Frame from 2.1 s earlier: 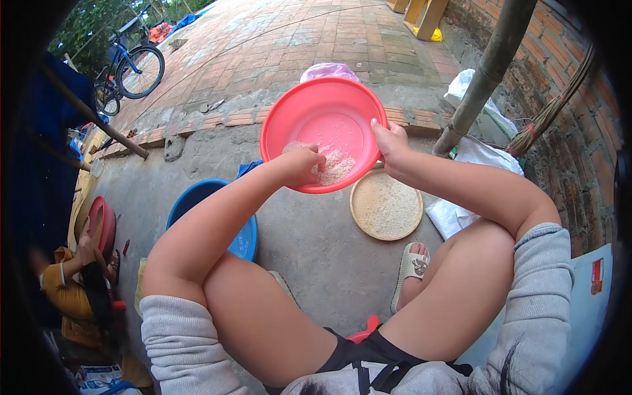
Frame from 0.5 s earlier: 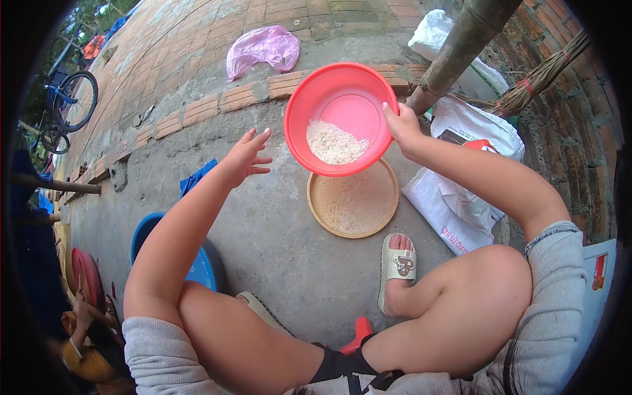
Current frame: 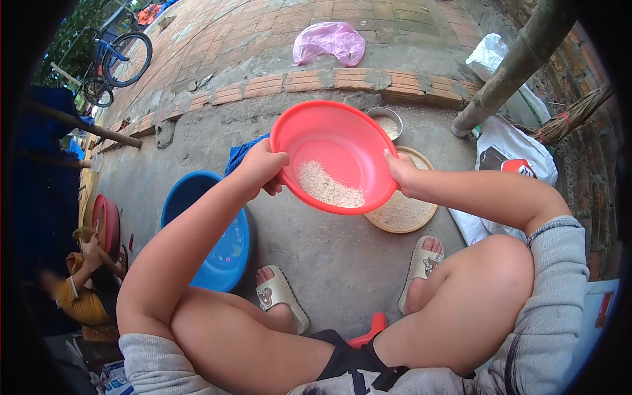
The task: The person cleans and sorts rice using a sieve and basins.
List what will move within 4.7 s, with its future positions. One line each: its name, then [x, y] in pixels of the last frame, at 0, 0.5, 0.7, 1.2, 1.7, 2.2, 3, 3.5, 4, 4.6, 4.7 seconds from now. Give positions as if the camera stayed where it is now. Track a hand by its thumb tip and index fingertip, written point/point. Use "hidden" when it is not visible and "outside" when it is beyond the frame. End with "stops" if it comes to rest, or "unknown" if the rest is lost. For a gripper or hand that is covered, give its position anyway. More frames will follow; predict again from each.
red plastic basin: [335, 157] [323, 150] [272, 164] [270, 168] [318, 161] [328, 162] [311, 152] [311, 165] [308, 171] [306, 179] [315, 181]
round beige woven sieve: [403, 197] [403, 197] [403, 197] [403, 197] [403, 197] [403, 197] [397, 189] [394, 190] [387, 189] [410, 152] [408, 145]
left hand: [287, 160]/[288, 153] [275, 164]/[269, 155] [244, 174]/[245, 167] [244, 169]/[242, 156] [272, 174]/[266, 163] [280, 179]/[275, 169] [269, 178]/[266, 173] [275, 186]/[268, 181] [271, 191]/[264, 186] [268, 192]/[261, 188] [277, 191]/[270, 185]
right hand: [383, 149]/[378, 159] [376, 129]/[375, 136] [327, 142]/[331, 145] [329, 146]/[333, 145] [377, 136]/[376, 139] [385, 135]/[386, 144] [425, 189]/[431, 190] [422, 191]/[428, 191] [421, 174]/[416, 177] [456, 130]/[446, 141] [456, 124]/[446, 134]

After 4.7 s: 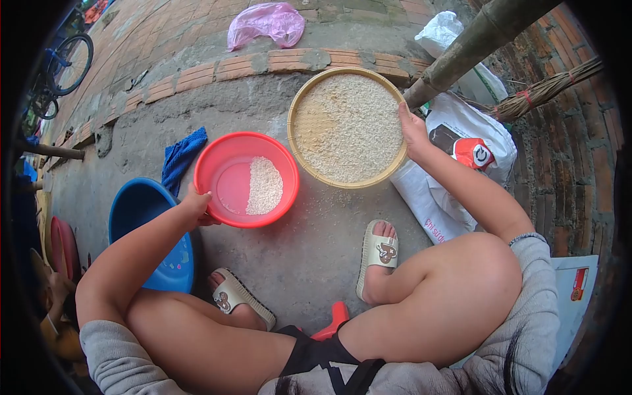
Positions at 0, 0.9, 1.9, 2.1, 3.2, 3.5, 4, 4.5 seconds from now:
red plastic basin: [246, 180] [306, 202] [306, 202] [306, 202] [306, 202] [306, 202] [302, 187] [303, 191]
round beige woven sieve: [349, 127] [317, 136] [311, 150] [310, 156] [271, 184] [233, 160] [182, 176] [210, 189]
left hand: [211, 193]/[204, 186] [264, 173]/[259, 155] [259, 178]/[253, 158] [258, 167]/[254, 143] [217, 190]/[226, 177] [195, 196]/[192, 178] [172, 200]/[176, 198] [194, 211]/[192, 209]
right hand: [403, 103]/[391, 114] [370, 103]/[360, 113] [349, 128]/[344, 128] [339, 146]/[341, 144] [324, 194]/[304, 178] [348, 170]/[354, 140] [350, 185]/[349, 176] [355, 188]/[350, 170]

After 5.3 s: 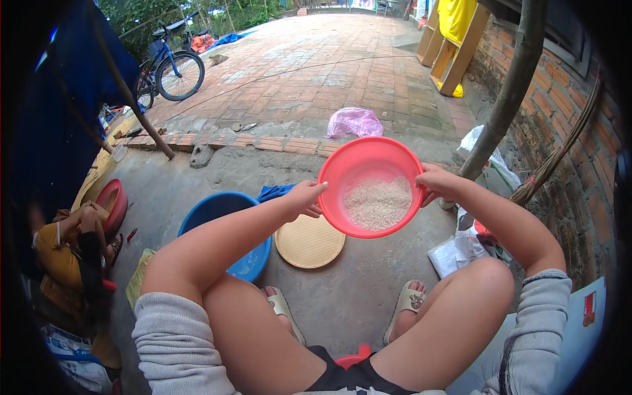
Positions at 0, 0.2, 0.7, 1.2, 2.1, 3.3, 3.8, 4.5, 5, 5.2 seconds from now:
red plastic basin: [371, 188] [349, 162] [357, 182] [353, 186] [351, 181] [350, 191] [350, 169] [343, 155] [351, 141] [347, 172]
left hand: [330, 184]/[323, 192] [305, 171]/[302, 169] [316, 160]/[311, 162] [309, 172]/[308, 177] [308, 179]/[305, 178] [304, 192]/[306, 191] [300, 170]/[299, 166] [293, 152]/[292, 145] [297, 145]/[298, 138] [300, 161]/[300, 159]
right hand: [420, 185]/[409, 174] [404, 164]/[396, 155] [398, 199]/[393, 200] [395, 188]/[392, 193] [398, 182]/[401, 181] [392, 180]/[393, 187] [400, 164]/[400, 170] [397, 155]/[393, 156] [411, 140]/[404, 141] [399, 163]/[394, 168]

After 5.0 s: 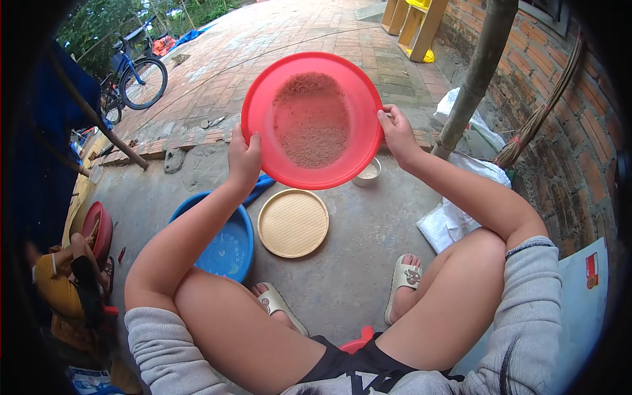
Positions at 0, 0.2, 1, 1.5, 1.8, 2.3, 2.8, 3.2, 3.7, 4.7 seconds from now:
red plastic basin: [312, 121] [314, 154] [316, 165] [314, 178] [305, 109] [303, 108] [313, 137] [313, 164] [307, 141] [303, 109]
left hand: [257, 134]/[258, 126] [264, 151]/[264, 148] [268, 172]/[269, 169] [266, 173]/[267, 170] [250, 128]/[250, 117] [249, 129]/[250, 118] [262, 147]/[265, 139] [262, 161]/[263, 155] [256, 149]/[258, 139] [244, 128]/[244, 113]
right hand: [382, 111]/[374, 112] [372, 136]/[367, 142] [365, 147]/[364, 155] [366, 159]/[359, 162] [380, 91]/[373, 96] [374, 94]/[367, 100] [373, 110]/[369, 116] [364, 145]/[357, 148] [363, 124]/[358, 130] [378, 90]/[370, 94]

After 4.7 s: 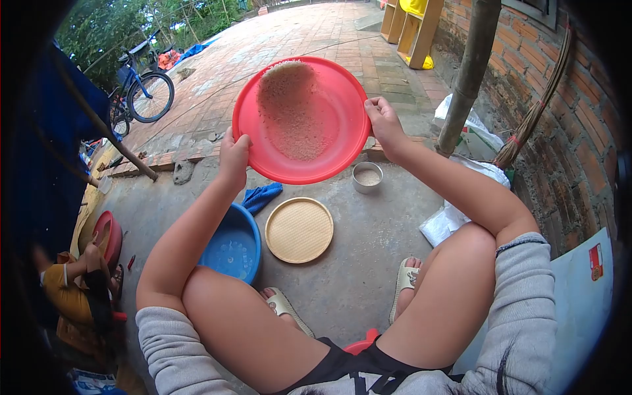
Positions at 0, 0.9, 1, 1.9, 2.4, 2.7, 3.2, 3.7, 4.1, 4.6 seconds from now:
red plastic basin: [302, 120] [308, 138] [300, 116] [316, 185] [317, 164] [305, 117] [308, 121] [310, 137] [307, 146] [311, 194]
left hand: [249, 139]/[249, 126] [259, 153]/[261, 146] [247, 134]/[249, 119] [269, 182]/[273, 177] [271, 166]/[273, 162] [253, 131]/[252, 120] [257, 138]/[258, 126] [261, 150]/[263, 141] [255, 150]/[256, 141] [264, 192]/[267, 191]
right hand: [369, 100]/[363, 104] [371, 120]/[363, 125] [372, 101]/[363, 106] [362, 166]/[359, 169] [363, 143]/[360, 147] [370, 103]/[367, 107] [371, 107]/[368, 111] [371, 125]/[370, 132] [362, 138]/[359, 145] [359, 175]/[358, 182]

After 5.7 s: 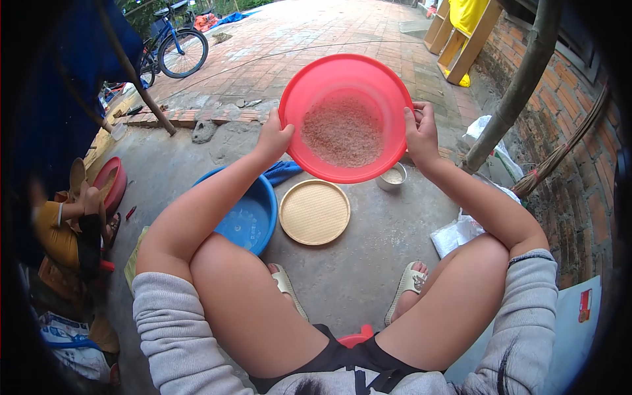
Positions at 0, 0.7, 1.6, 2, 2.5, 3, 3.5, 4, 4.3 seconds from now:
red plastic basin: [346, 118] [349, 171] [359, 137] [360, 158] [352, 157] [373, 161] [366, 186] [378, 204] [376, 199]
left hand: [291, 122]/[285, 112] [309, 137]/[308, 142] [310, 138]/[309, 135] [332, 126]/[324, 123] [307, 161]/[309, 159] [327, 142]/[328, 138] [329, 162]/[326, 159] [312, 190]/[310, 175] [318, 197]/[316, 177]
right hand: [407, 107]/[410, 107] [391, 169]/[386, 175] [412, 125]/[412, 124] [397, 182]/[391, 180] [398, 143]/[403, 142] [415, 176]/[416, 174] [398, 201]/[395, 204] [382, 231]/[378, 239] [351, 237]/[354, 243]

